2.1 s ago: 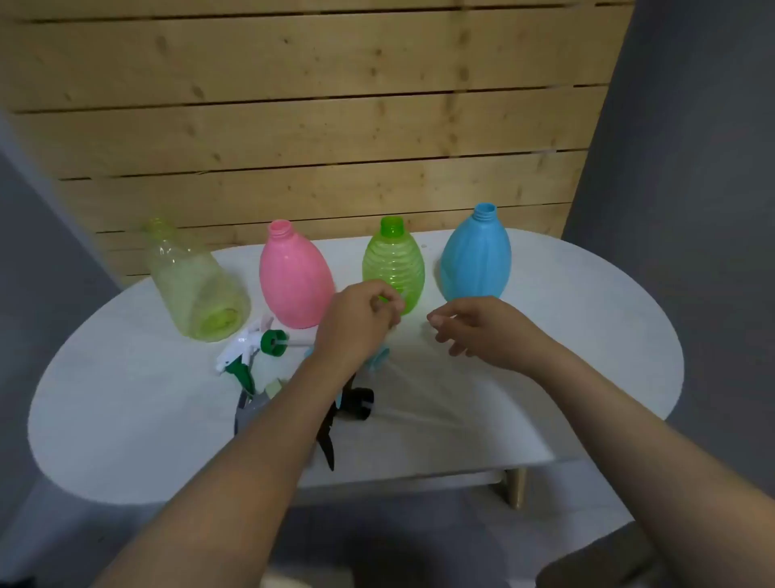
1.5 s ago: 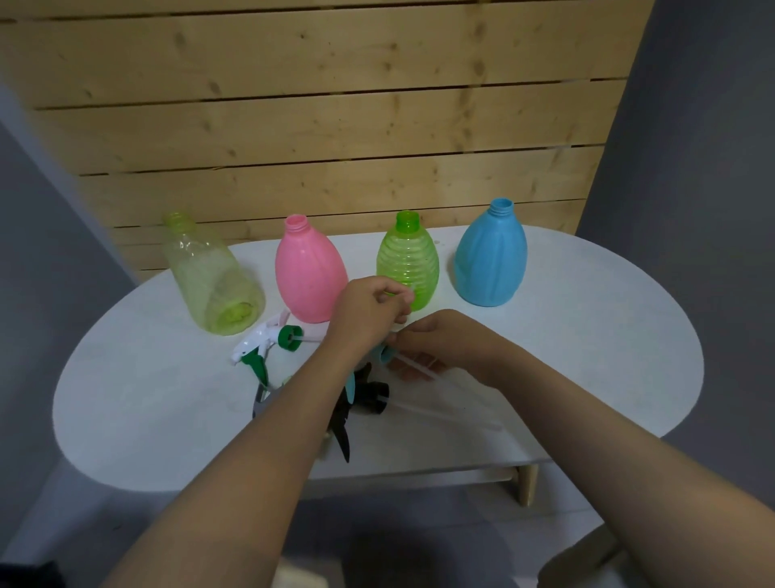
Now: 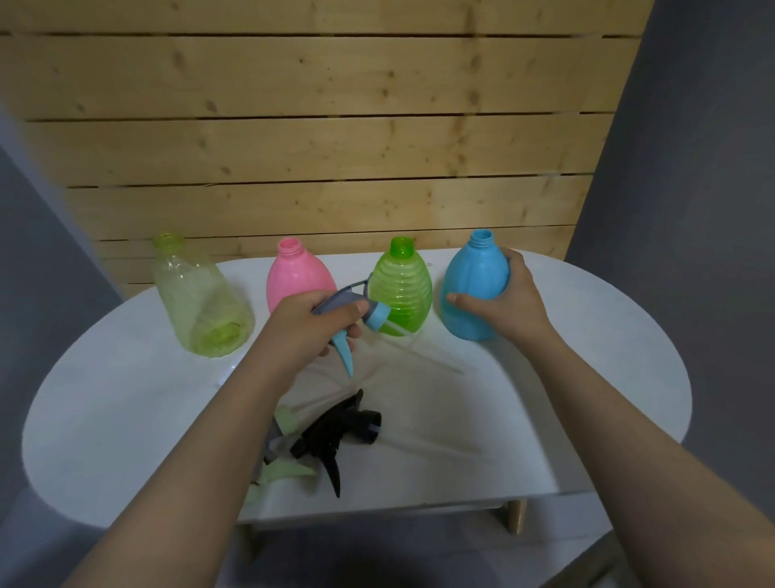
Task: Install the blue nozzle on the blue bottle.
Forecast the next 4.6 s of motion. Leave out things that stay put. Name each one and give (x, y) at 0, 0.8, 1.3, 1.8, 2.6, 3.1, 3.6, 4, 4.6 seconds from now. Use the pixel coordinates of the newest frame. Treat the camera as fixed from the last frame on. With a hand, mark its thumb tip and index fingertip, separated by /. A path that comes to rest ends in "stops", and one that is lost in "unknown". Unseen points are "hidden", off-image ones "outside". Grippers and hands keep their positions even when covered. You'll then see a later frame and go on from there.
blue bottle: (473, 287) (506, 368) (499, 369) (471, 374) (489, 428) (443, 347) (446, 362) (441, 346) (448, 355)
blue and grey spray nozzle: (346, 309) (306, 310) (303, 309) (373, 343) (370, 370) (331, 360) (340, 358) (330, 347) (336, 353)
left hand: (359, 300)/(361, 308) (321, 292)/(328, 303) (321, 287)/(324, 303) (398, 341)/(395, 340) (408, 383)/(411, 365) (371, 337)/(375, 339) (377, 374)/(373, 345) (370, 363)/(366, 332) (376, 368)/(370, 340)
right hand: (448, 296)/(490, 250) (485, 394)/(488, 303) (482, 398)/(480, 303) (456, 418)/(458, 327) (465, 405)/(427, 357) (480, 362)/(470, 305) (486, 309)/(449, 332) (493, 321)/(467, 322) (492, 315)/(468, 335)

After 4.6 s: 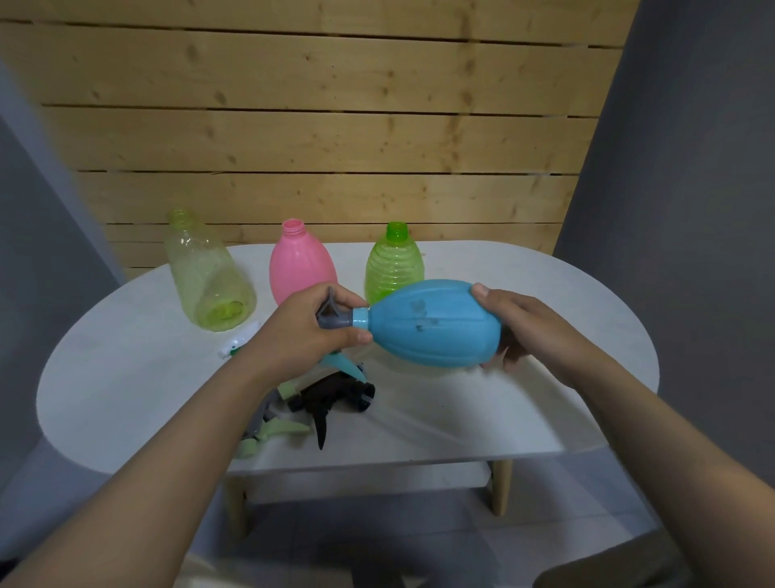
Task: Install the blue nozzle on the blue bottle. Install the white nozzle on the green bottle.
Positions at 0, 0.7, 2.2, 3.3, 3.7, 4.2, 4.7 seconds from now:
blue bottle: (436, 323) (439, 319) (483, 271) (485, 263) stops
blue and grey spray nozzle: (334, 318) (336, 313) (488, 200) stops
green ribbed bottle: (395, 263) (395, 263) (395, 263) (421, 262) (438, 289) (449, 321) (405, 368)
left hand: (370, 335)/(366, 310) (368, 330)/(362, 303) (399, 276)/(402, 263) (441, 257)/(409, 227) (416, 266)/(405, 236) (320, 335)/(357, 298) (266, 360)/(267, 350)
right hand: (476, 286)/(455, 309) (471, 289)/(446, 305) (476, 270)/(501, 229) (434, 291)/(453, 242) (424, 324)/(440, 258) (442, 354)/(454, 276) (396, 403)/(405, 314)

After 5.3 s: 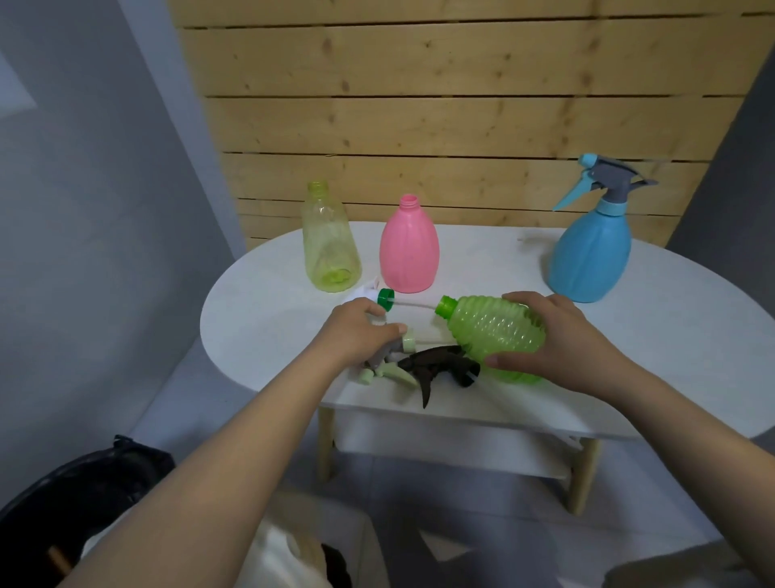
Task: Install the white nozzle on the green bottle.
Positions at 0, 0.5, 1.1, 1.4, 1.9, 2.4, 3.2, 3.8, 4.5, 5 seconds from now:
green ribbed bottle: (496, 333) (495, 323) (495, 323) (522, 301) (567, 292) (556, 290) (541, 303) (530, 304) (533, 319) (520, 290)
white and green spray nozzle: (367, 297) (374, 291) (365, 291) (342, 267) (345, 261) (379, 269) (435, 281) (431, 286) (431, 303) (421, 290)
left hand: (404, 323)/(386, 309) (383, 295)/(365, 275) (371, 295)/(367, 290) (352, 267)/(338, 255) (353, 257)/(354, 251) (390, 263)/(384, 253) (475, 296)/(470, 272) (479, 299)/(465, 269) (464, 320)/(465, 292) (457, 306)/(459, 273)
right hand: (484, 362)/(498, 293) (480, 351)/(500, 283) (481, 352)/(499, 282) (508, 337)/(526, 263) (556, 327)/(576, 252) (545, 329)/(564, 249) (537, 335)/(548, 257) (549, 290)/(540, 276) (553, 275)/(524, 294) (552, 288)/(532, 250)

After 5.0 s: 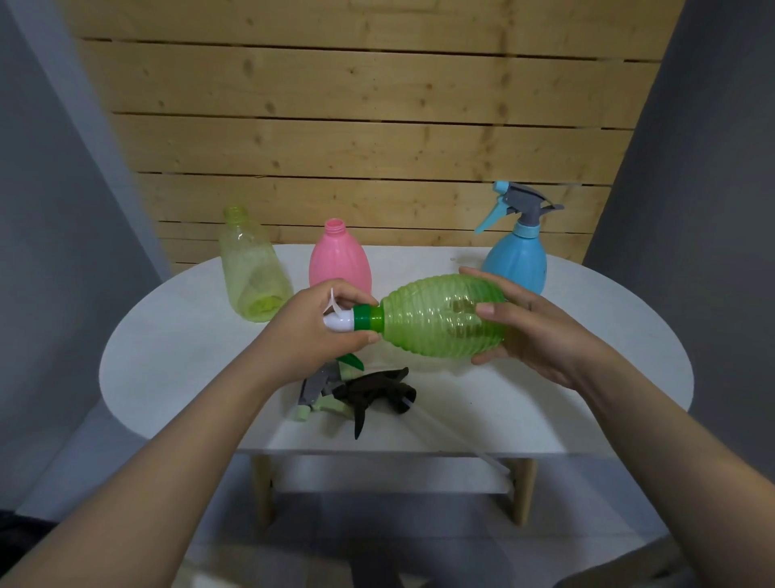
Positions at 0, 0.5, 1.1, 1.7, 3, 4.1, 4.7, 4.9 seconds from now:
green ribbed bottle: (442, 315) (434, 337) (431, 331) (436, 332) (434, 320) (439, 316) (454, 268) (435, 271)
white and green spray nozzle: (340, 321) (338, 333) (335, 331) (339, 328) (337, 322) (338, 311) (418, 176) (413, 185)
left hand: (381, 335)/(379, 302) (375, 345)/(371, 316) (373, 344)/(368, 314) (377, 342)/(373, 311) (375, 336)/(363, 309) (376, 332)/(369, 302) (398, 257)/(394, 252) (419, 257)/(423, 238)
right hand: (470, 314)/(453, 275) (461, 305)/(433, 315) (466, 345)/(451, 294) (461, 318)/(448, 308) (465, 310)/(448, 290) (460, 309)/(454, 280) (456, 273)/(459, 242) (430, 273)/(443, 244)

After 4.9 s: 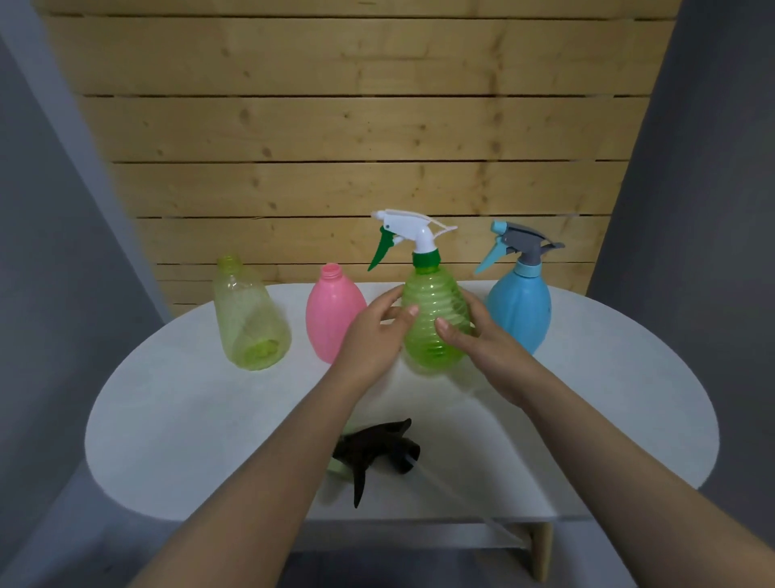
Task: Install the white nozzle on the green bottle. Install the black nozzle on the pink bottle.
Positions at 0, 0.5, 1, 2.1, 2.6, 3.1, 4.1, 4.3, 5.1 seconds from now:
white and green spray nozzle: (409, 229) (419, 252) stops
pink bottle: (333, 312) (333, 312) (342, 308) (402, 360) (489, 418) (499, 413) (505, 406) (500, 406) (461, 420)
black spray nozzle: (374, 449) (374, 449) (374, 449) (374, 449) (383, 444) (396, 439) (300, 349) (307, 354) (364, 371)
left hand: (418, 303)/(422, 282) (422, 316)/(409, 288) (352, 305)/(313, 280) (395, 348)/(387, 340) (405, 440)/(395, 428) (427, 454)/(402, 420) (321, 338)/(299, 335) (332, 347)/(305, 334) (405, 386)/(383, 339)
right hand: (430, 319)/(443, 285) (424, 330)/(442, 297) (420, 339)/(426, 326) (393, 388)/(409, 304) (479, 438)/(476, 339) (490, 431)/(488, 342) (508, 436)/(488, 345) (504, 436)/(485, 342) (466, 460)/(445, 352)

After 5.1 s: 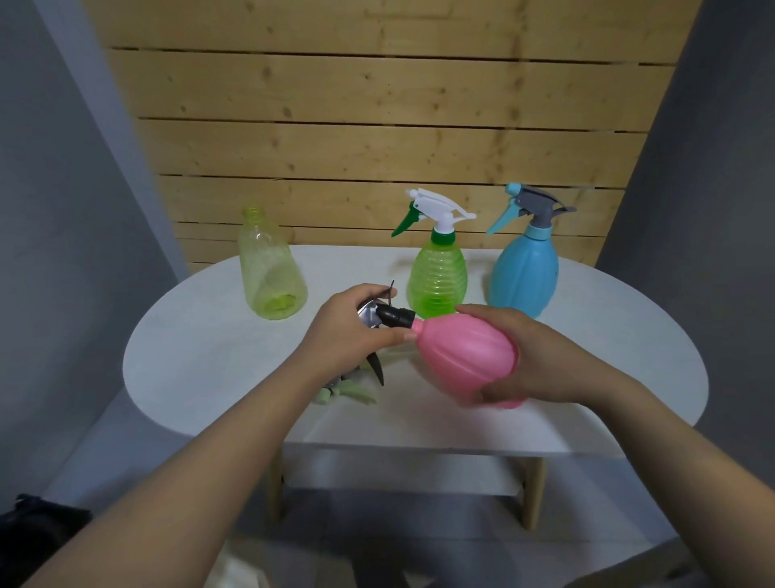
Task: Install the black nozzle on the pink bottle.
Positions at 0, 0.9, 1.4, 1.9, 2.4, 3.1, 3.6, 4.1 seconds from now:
pink bottle: (469, 356) (475, 375) (443, 332) (434, 329) (434, 336) (432, 334) (444, 330) (450, 321)
black spray nozzle: (379, 318) (369, 341) (340, 326) (336, 326) (338, 326) (336, 326) (343, 324) (344, 302)
left hand: (417, 331)/(397, 290) (404, 363)/(405, 338) (376, 341)/(374, 316) (370, 341)/(368, 315) (373, 342)/(369, 316) (370, 341)/(367, 316) (377, 340)/(377, 316) (381, 313)/(373, 287)
right hand: (470, 398)/(455, 303) (476, 335)/(456, 324) (490, 307)/(467, 319) (481, 349)/(467, 295) (487, 313)/(467, 296) (473, 353)/(462, 299) (481, 318)/(460, 305) (492, 298)/(467, 303)

